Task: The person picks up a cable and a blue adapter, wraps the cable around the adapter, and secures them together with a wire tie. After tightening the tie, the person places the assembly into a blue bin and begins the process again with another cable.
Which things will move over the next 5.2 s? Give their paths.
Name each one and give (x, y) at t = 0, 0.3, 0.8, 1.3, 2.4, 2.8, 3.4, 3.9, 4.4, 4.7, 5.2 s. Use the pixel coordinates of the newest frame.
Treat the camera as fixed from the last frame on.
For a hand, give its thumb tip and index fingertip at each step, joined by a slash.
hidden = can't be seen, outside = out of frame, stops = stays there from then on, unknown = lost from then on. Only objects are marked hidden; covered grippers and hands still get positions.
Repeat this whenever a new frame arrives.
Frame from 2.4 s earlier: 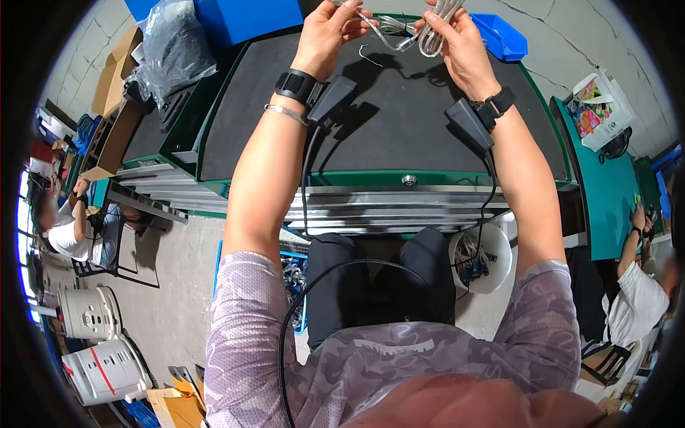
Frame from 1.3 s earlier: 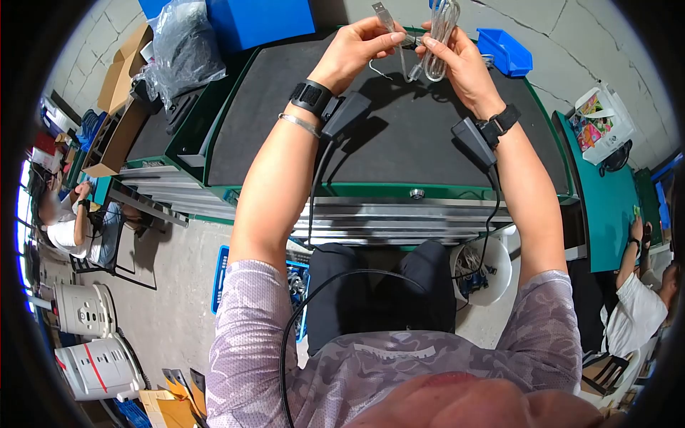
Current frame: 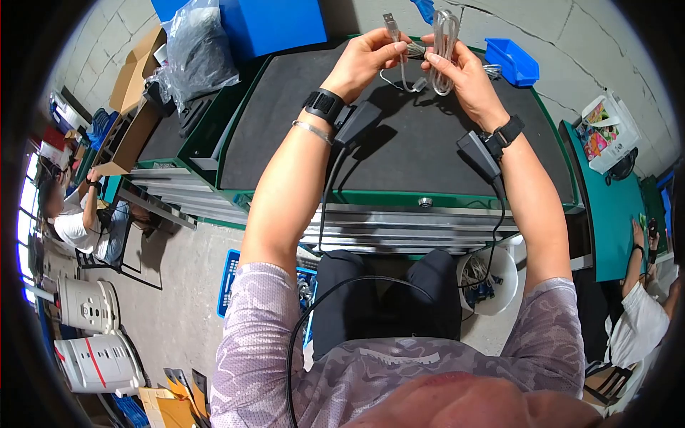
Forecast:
coiled silver USB cable with blue adapter: (442, 51) (451, 46) (443, 50) (441, 51) (443, 50) (438, 65) (435, 71) (430, 71) (435, 68) (439, 61) (478, 49)
left hand: (405, 44)/(411, 43) (397, 39)/(398, 43) (412, 51)/(415, 51) (414, 55)/(417, 56) (383, 49)/(382, 53) (416, 44)/(423, 47) (406, 30)/(403, 44) (401, 27)/(396, 46) (397, 26)/(394, 45) (395, 29)/(400, 31) (366, 17)/(359, 2)
right hand: (432, 55)/(425, 41) (438, 48)/(433, 35) (431, 54)/(426, 40) (429, 57)/(423, 42) (434, 54)/(426, 45) (428, 61)/(421, 67) (427, 60)/(418, 72) (427, 60)/(413, 73) (426, 62)/(413, 64) (430, 58)/(423, 54) (470, 36)/(461, 34)

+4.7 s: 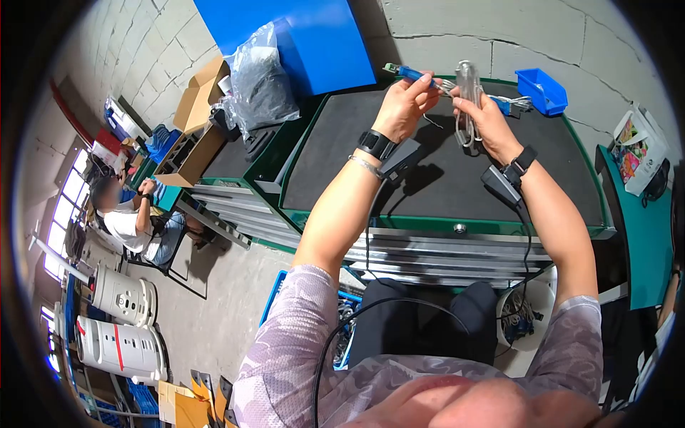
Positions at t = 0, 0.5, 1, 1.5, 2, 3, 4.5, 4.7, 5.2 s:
coiled silver USB cable with blue adapter: (467, 102) (499, 86) (495, 84) (474, 96) (468, 104) (446, 110) (455, 79) (452, 82) (455, 96)
white wire tie: (430, 121) (430, 121) (430, 121) (430, 121) (430, 121) hidden (437, 124) (448, 113) (454, 101)
left hand: (427, 75)/(432, 77) (402, 67)/(396, 52) (390, 64)/(389, 52) (416, 72)/(419, 64) (429, 77)/(432, 66) (445, 91)/(451, 75) (436, 118)/(419, 117) (435, 116)/(425, 118) (444, 89)/(449, 94)
right hand: (458, 99)/(453, 96) (492, 74)/(485, 73) (492, 75)/(481, 71) (472, 88)/(459, 87) (460, 98)/(451, 98) (453, 102)/(434, 110) (465, 97)/(463, 96) (464, 102)/(465, 92) (460, 103)/(452, 113)

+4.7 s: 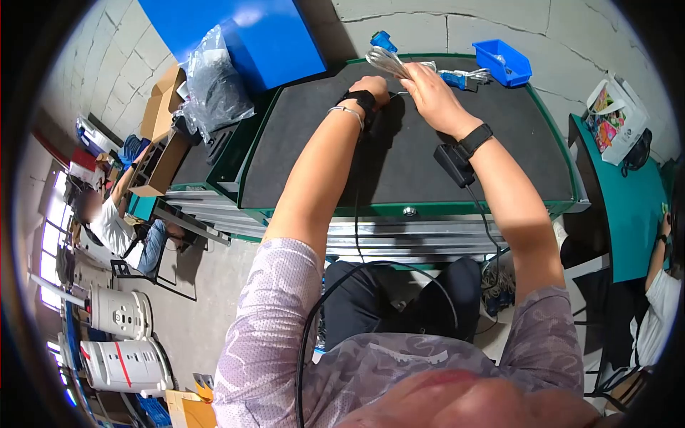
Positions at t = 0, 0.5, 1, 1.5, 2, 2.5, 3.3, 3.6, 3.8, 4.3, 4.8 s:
coiled silver USB cable with blue adapter: (390, 63) (394, 77) (393, 76) (395, 73) (395, 74) (393, 75) (390, 81) (391, 80) (392, 80) (392, 82) (385, 89)
white wire tie: (397, 93) (400, 81) (403, 62) (407, 47) (380, 85) hidden hidden hidden hidden hidden hidden
left hand: (384, 98)/(374, 101) (384, 71)/(390, 75) (388, 82)/(393, 84) (377, 73)/(388, 76) (353, 59)/(377, 59) (354, 60)/(369, 49) (371, 74)/(375, 60) (370, 75)/(376, 62) (369, 75)/(378, 61) (372, 75)/(378, 65) (381, 81)/(375, 61)
right hand: (404, 82)/(405, 72) (399, 84)/(392, 95) (398, 76)/(391, 73) (397, 72)/(392, 72) (399, 70)/(391, 79) (397, 74)/(384, 78) (391, 81)/(379, 86) (394, 80)/(379, 85) (395, 78)/(380, 85) (395, 79)/(381, 87) (385, 96)/(380, 95)

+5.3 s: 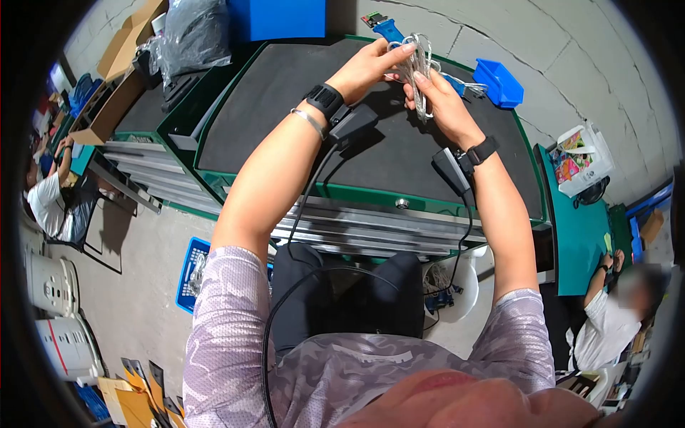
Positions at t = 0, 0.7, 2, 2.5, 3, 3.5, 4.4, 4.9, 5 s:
coiled silver USB cable with blue adapter: (417, 73) (427, 64) (419, 64) (414, 61) (425, 63) (428, 63) (427, 63) (434, 61) (434, 63)
white wire tie: hidden hidden hidden hidden hidden hidden (411, 79) (425, 69) (425, 74)
left hand: (414, 52)/(411, 57) (412, 64)/(414, 72) (410, 58)/(419, 58) (408, 49)/(420, 51) (416, 65)/(420, 70) (418, 69)/(422, 69) (413, 60)/(413, 60) (418, 68)/(413, 65) (418, 71)/(415, 67)
right hand: (418, 73)/(403, 73) (424, 68)/(420, 66) (410, 80)/(423, 57) (410, 79)/(422, 45) (421, 74)/(417, 54) (423, 73)/(416, 61) (425, 69)/(418, 70) stops

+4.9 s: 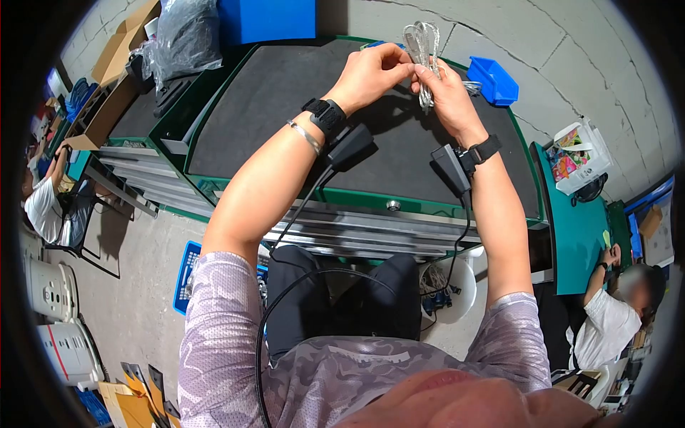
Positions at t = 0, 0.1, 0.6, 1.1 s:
coiled silver USB cable with blue adapter: (424, 59) (424, 60) (415, 51) (413, 49)
left hand: (408, 66)/(403, 64) (408, 70)/(405, 66) (410, 71)/(408, 73) (423, 73)/(412, 74)
right hand: (418, 66)/(410, 66) (418, 68)/(410, 66) (414, 73)/(414, 65) (422, 76)/(421, 51)

